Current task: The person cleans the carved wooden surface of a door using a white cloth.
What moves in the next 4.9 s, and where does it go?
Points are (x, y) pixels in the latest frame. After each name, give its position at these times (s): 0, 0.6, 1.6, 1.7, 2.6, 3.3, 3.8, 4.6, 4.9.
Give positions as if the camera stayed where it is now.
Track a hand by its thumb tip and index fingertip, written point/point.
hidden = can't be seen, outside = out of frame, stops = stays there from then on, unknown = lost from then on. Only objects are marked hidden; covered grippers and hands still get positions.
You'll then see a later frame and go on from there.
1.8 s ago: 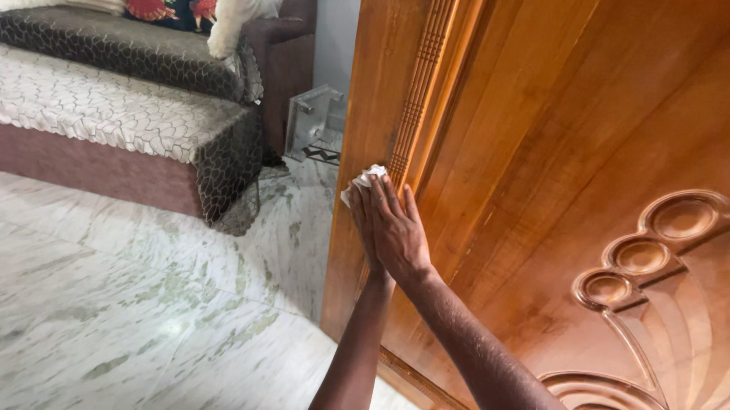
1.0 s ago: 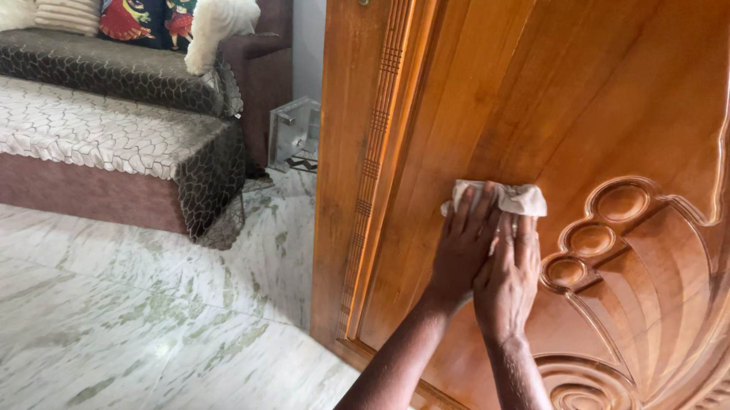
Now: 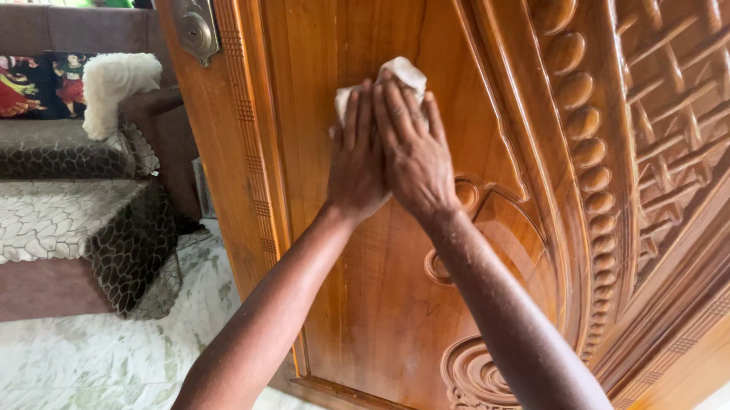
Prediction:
white cloth: (381, 95) (365, 150) (396, 137) (373, 141) (470, 110) (319, 86) (342, 163) (416, 210) (370, 224)
left hand: (408, 149)/(372, 97) (388, 212)/(368, 150) (402, 203)/(394, 129) (384, 207)/(372, 131) (467, 192)/(472, 97) (339, 151)/(311, 73) (364, 222)/(335, 154) (423, 251)/(408, 212) (386, 257)/(363, 224)
right hand: (389, 135)/(382, 85) (379, 200)/(368, 147) (400, 168)/(406, 122) (381, 178)/(379, 128) (465, 145)/(488, 93) (326, 137)/(323, 67) (352, 204)/(345, 145) (422, 240)/(426, 200) (372, 253)/(369, 216)

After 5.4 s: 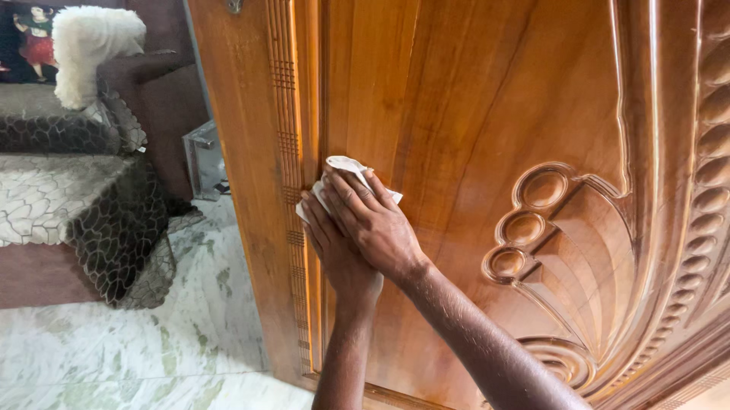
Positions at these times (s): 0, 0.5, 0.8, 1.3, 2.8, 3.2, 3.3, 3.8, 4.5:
white cloth: (344, 188) (456, 220) (445, 257) (400, 255) (439, 254) (533, 281) (528, 284) (572, 333) (551, 270)
left hand: (377, 217)/(324, 189) (458, 261)/(449, 217) (451, 293)/(443, 255) (413, 281)/(398, 249) (448, 280)/(433, 244) (552, 324)/(569, 280) (542, 330)/(556, 282) (579, 381)/(578, 331) (536, 298)/(539, 259)
right hand: (345, 221)/(325, 183) (463, 251)/(475, 210) (451, 292)/(462, 253) (411, 296)/(411, 254) (440, 298)/(461, 256) (516, 305)/(537, 267) (499, 303)/(536, 268) (531, 343)/(579, 314) (540, 330)/(573, 286)

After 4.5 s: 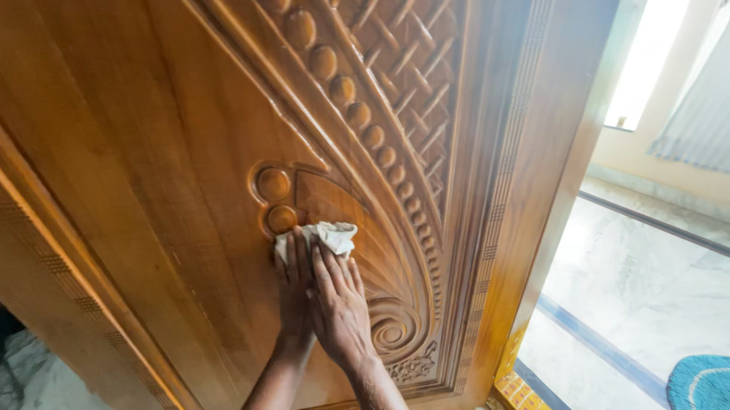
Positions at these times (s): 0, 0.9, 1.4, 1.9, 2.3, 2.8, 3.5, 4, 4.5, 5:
white cloth: (317, 240) (393, 240) (407, 269) (403, 313) (368, 314) (375, 306) (395, 324) (390, 320) (370, 318) (312, 334)
left hand: (330, 267)/(314, 235) (388, 267)/(395, 231) (391, 290)/(417, 261) (378, 307)/(394, 294) (364, 336)/(366, 306) (378, 327)/(387, 298) (371, 351)/(372, 326) (395, 350)/(395, 320) (351, 327)/(359, 305) (312, 315)/(312, 299)
right hand: (310, 292)/(320, 247) (369, 264)/(398, 231) (384, 275)/(417, 260) (390, 298)/(412, 297) (330, 310)/(363, 295) (369, 303)/(394, 291) (346, 320)/(371, 306) (405, 316)/(410, 307) (390, 306)/(387, 303) (341, 301)/(340, 298)

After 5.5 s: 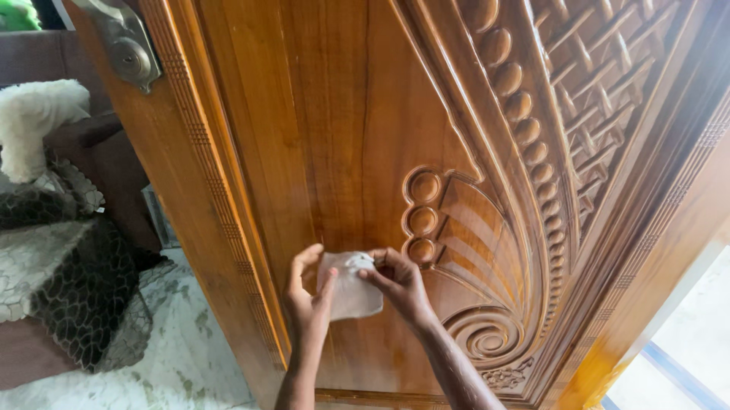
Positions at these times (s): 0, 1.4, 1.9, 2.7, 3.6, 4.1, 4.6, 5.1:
white cloth: (349, 285) (439, 138) (434, 103) (419, 81) outside (347, 47) (439, 124) (449, 126)
left hand: (334, 274)/(319, 253) (425, 187)/(431, 140) (408, 153)/(429, 103) (399, 135)/(421, 79) (349, 64)/outside (349, 112)/(335, 50) (423, 176)/(445, 114) (433, 180)/(446, 118)
right hand: (363, 271)/(363, 258) (429, 182)/(448, 136) (426, 146)/(448, 94) (409, 129)/(445, 77) (350, 50)/outside (347, 95)/(364, 31) (438, 163)/(461, 109) (453, 165)/(476, 110)

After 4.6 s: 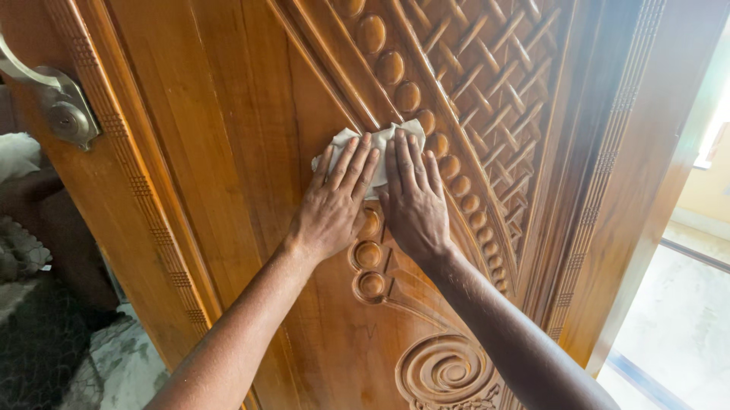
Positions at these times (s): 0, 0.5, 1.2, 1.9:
white cloth: (372, 154) (381, 155) (366, 136) (310, 80)
left hand: (365, 203)/(374, 146) (375, 206)/(377, 148) (351, 185)/(362, 128) (314, 149)/(297, 82)
right hand: (377, 189)/(390, 139) (390, 190)/(402, 140) (403, 168)/(391, 118) (325, 125)/(327, 64)

